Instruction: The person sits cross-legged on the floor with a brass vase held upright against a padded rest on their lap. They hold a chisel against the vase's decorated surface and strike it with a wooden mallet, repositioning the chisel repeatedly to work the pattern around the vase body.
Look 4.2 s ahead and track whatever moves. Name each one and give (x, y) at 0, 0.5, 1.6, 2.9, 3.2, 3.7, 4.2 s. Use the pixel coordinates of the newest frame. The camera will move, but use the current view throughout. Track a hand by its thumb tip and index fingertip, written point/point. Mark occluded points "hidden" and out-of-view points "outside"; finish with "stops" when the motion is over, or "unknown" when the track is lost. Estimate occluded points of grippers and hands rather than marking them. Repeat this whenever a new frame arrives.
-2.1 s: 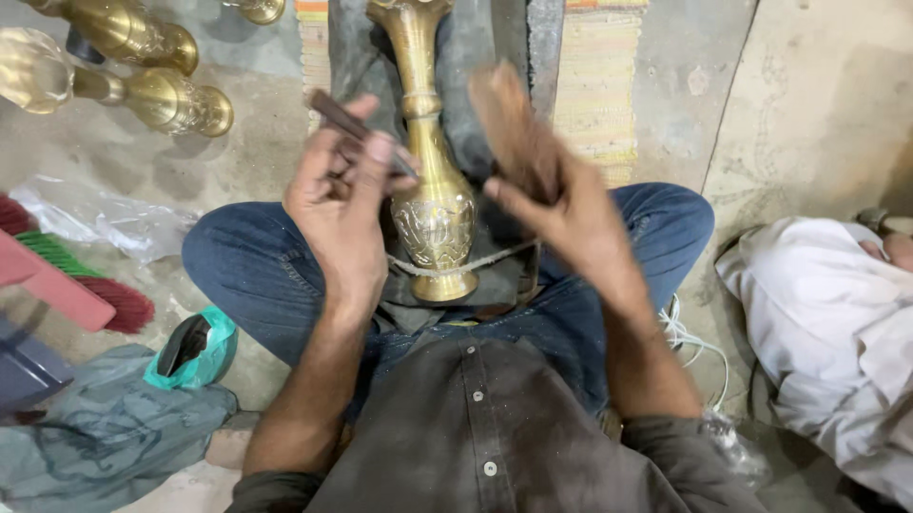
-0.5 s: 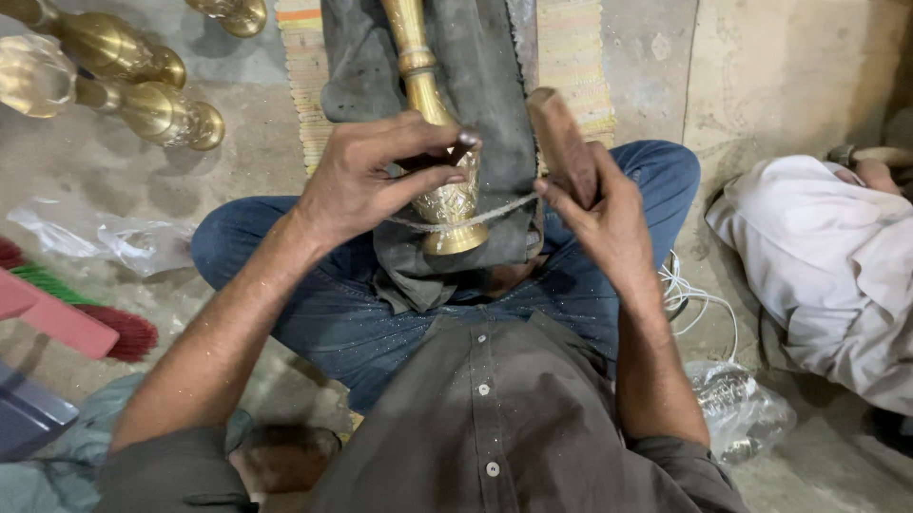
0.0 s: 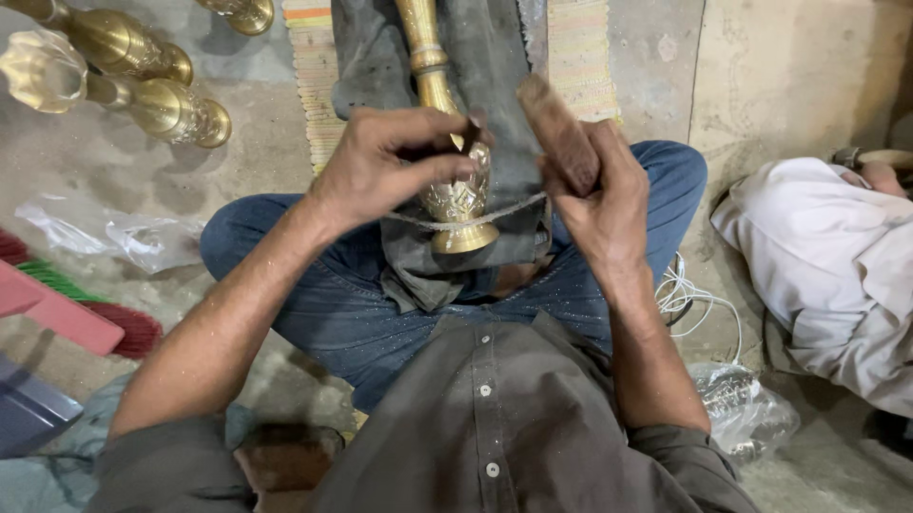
dark metal chisel: (468, 138) (472, 143) (463, 90) (545, 145) (559, 146) (564, 147) (556, 147)
wooden block mallet: (559, 137) (502, 146) outside (624, 125) (640, 129) (671, 139) (671, 138)
engraved brass vase: (445, 128) (442, 145) (484, 133) (488, 145) stops
left hand: (465, 173)/(474, 140) (471, 172)/(473, 133) (478, 92)/(474, 67) (538, 179)/(547, 135) (550, 176)/(561, 133) (553, 177)/(566, 135) (543, 180)/(558, 138)
right hand: (535, 179)/(554, 137) (468, 199)/(484, 146) (448, 30)/outside (623, 167)/(646, 118) (643, 155)/(669, 135) (653, 164)/(673, 151) (648, 163)/(677, 154)

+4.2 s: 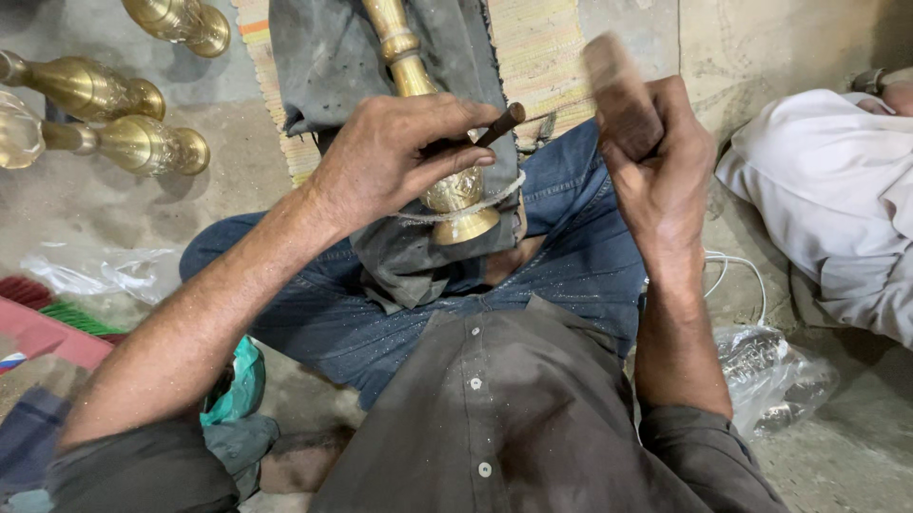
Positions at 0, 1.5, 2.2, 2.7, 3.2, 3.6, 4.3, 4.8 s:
dark metal chisel: (494, 131) (485, 135) (483, 138) (478, 132) (475, 133) (474, 136) (462, 145) (462, 143)
wooden block mallet: (625, 100) (603, 94) (605, 97) (626, 73) (630, 79) (568, 117) (545, 116) (549, 112)
left hand: (486, 168)/(494, 121) (476, 170)/(484, 127) (472, 172)/(479, 127) (465, 167)/(475, 122) (464, 168)/(476, 125) (460, 171)/(470, 126) (455, 173)/(465, 128) (452, 173)/(465, 131)
right hand: (605, 131)/(634, 116) (611, 126)/(618, 110) (597, 119)/(613, 104) (596, 112)/(615, 99) (615, 111)/(635, 92) (593, 110)/(618, 91) (597, 127)/(606, 92) (598, 115)/(607, 98)

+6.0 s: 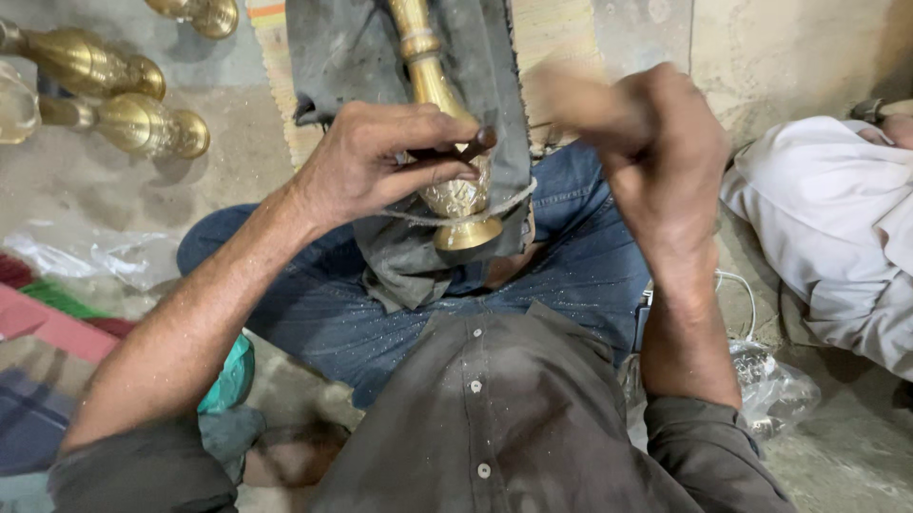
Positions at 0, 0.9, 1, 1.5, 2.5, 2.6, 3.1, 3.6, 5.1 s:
dark metal chisel: (475, 145) (475, 146) (469, 149) (475, 145) (469, 145) (458, 138) (402, 89) (488, 127) (486, 126)
wooden block mallet: (592, 108) (617, 85) (560, 126) (632, 85) (564, 116) (548, 118) (481, 123) (545, 98) (581, 108)
engraved brass vase: (445, 138) (445, 138) (445, 138) (445, 138) (445, 138) (445, 138) (427, 147) stops
left hand: (460, 178)/(473, 135) (458, 178)/(471, 135) (458, 176)/(472, 136) (456, 178)/(470, 134) (453, 174)/(465, 134) (451, 164)/(457, 129) (424, 125)/(419, 93) (480, 168)/(486, 118) (476, 166)/(482, 119)
right hand: (605, 136)/(615, 105) (605, 128)/(622, 115) (607, 128)/(625, 114) (598, 123)/(620, 102) (591, 132)/(610, 111) (570, 134)/(587, 108) (450, 195)/(464, 125) (530, 155)/(562, 114) (604, 105)/(634, 107)

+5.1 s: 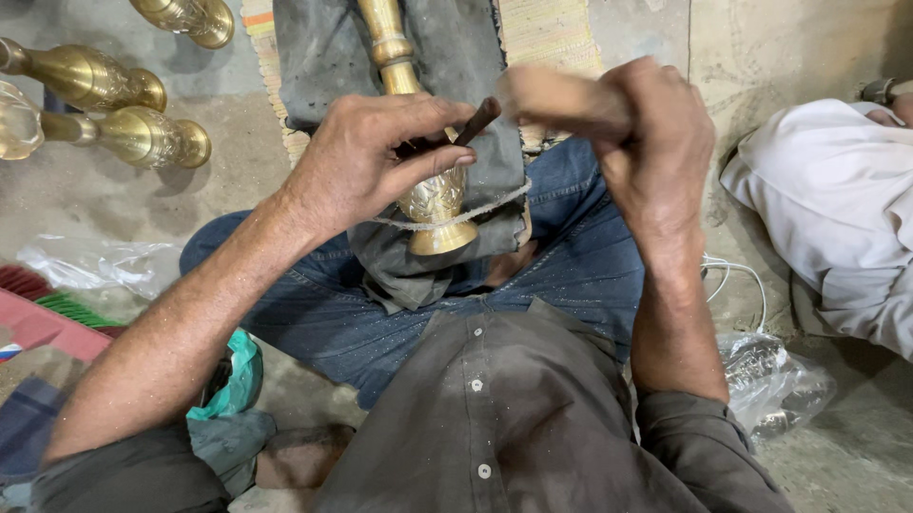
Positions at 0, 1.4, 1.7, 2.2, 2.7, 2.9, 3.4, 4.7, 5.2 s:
dark metal chisel: (474, 125) (467, 126) (467, 127) (466, 127) (459, 134) (458, 131) (455, 127) (441, 129) (441, 120)
wooden block mallet: (571, 103) (616, 78) (610, 76) (624, 68) (618, 62) (582, 82) (553, 91) (541, 88) (571, 66)
left hand: (465, 166)/(470, 119) (458, 166)/(464, 121) (457, 166)/(463, 125) (454, 166)/(462, 122) (448, 168)/(455, 124) (448, 167)/(457, 122) (446, 164)/(454, 120) (434, 163)/(442, 121) (433, 156)/(440, 112)
right hand: (593, 98)/(624, 99) (584, 100)/(612, 80) (584, 111)/(600, 95) (585, 99)/(604, 100) (571, 117)/(602, 94) (585, 98)/(612, 84) (579, 111)/(606, 91) (567, 97)/(598, 84) (570, 89)/(595, 82)

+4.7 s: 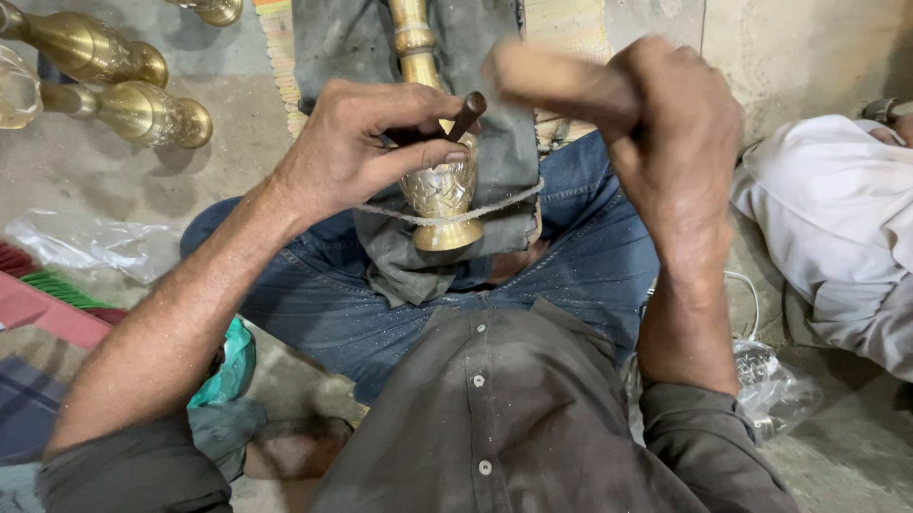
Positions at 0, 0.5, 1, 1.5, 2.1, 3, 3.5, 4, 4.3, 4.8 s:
dark metal chisel: (464, 120) (465, 110) (456, 114) (458, 107) (450, 113) stops
wooden block mallet: (568, 84) (600, 62) (551, 90) (590, 59) (615, 51) (544, 73) (591, 47) (622, 48) (539, 79) (537, 76)
left hand: (453, 154)/(465, 112) (454, 147)/(464, 102) (448, 150)/(456, 107) (450, 147)/(460, 101) (446, 148)/(452, 107) stops
right hand: (593, 94)/(627, 83) (597, 87)/(625, 81) (598, 103)/(622, 82) (593, 94)/(614, 73) (587, 100)/(615, 73) (576, 84)/(611, 64) (591, 87)/(619, 37) (572, 88)/(605, 55) (587, 103)/(603, 70) (597, 101)/(601, 64)

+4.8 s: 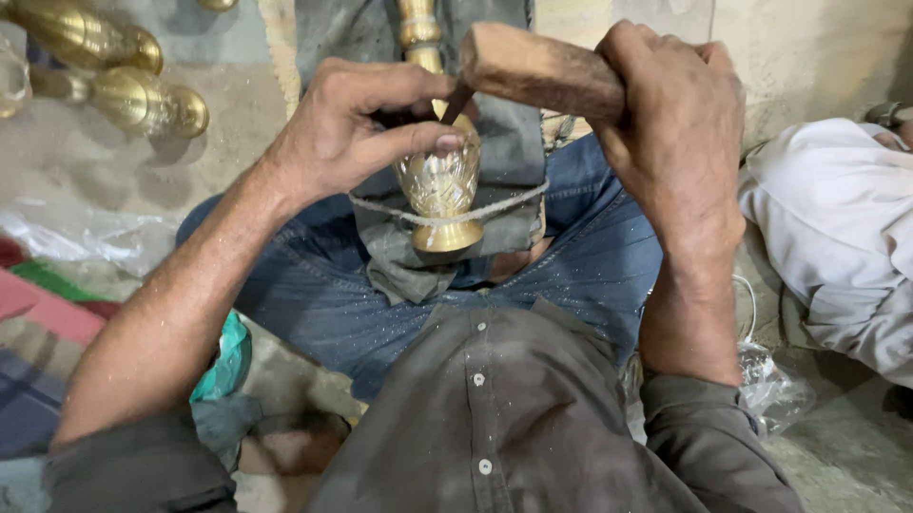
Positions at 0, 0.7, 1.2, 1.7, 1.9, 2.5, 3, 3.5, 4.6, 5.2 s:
dark metal chisel: (456, 103) (454, 105) (452, 109) (439, 109) (431, 136) (435, 148) (441, 139) (443, 137) (438, 125) (436, 121)
wooden block mallet: (548, 73) (544, 74) (546, 77) (549, 81) (576, 69) (531, 91) (534, 84) (534, 77) (536, 66) (556, 48)
left hand: (449, 140)/(459, 98) (444, 145)/(457, 102) (445, 144)/(459, 101) (439, 141)/(448, 101) (443, 163)/(443, 127) (443, 173)/(437, 139) (444, 169)/(442, 129) (441, 166)/(442, 128) (436, 156)/(444, 115) (435, 150)/(439, 110)
right hand: (608, 100)/(615, 62) (594, 94)/(611, 53) (601, 101)/(618, 65) (595, 96)/(618, 67) (595, 105)/(616, 81) (585, 113)/(591, 73) (613, 107)/(624, 75) (594, 100)/(612, 65) (587, 93)/(599, 54) (586, 85)/(600, 46)

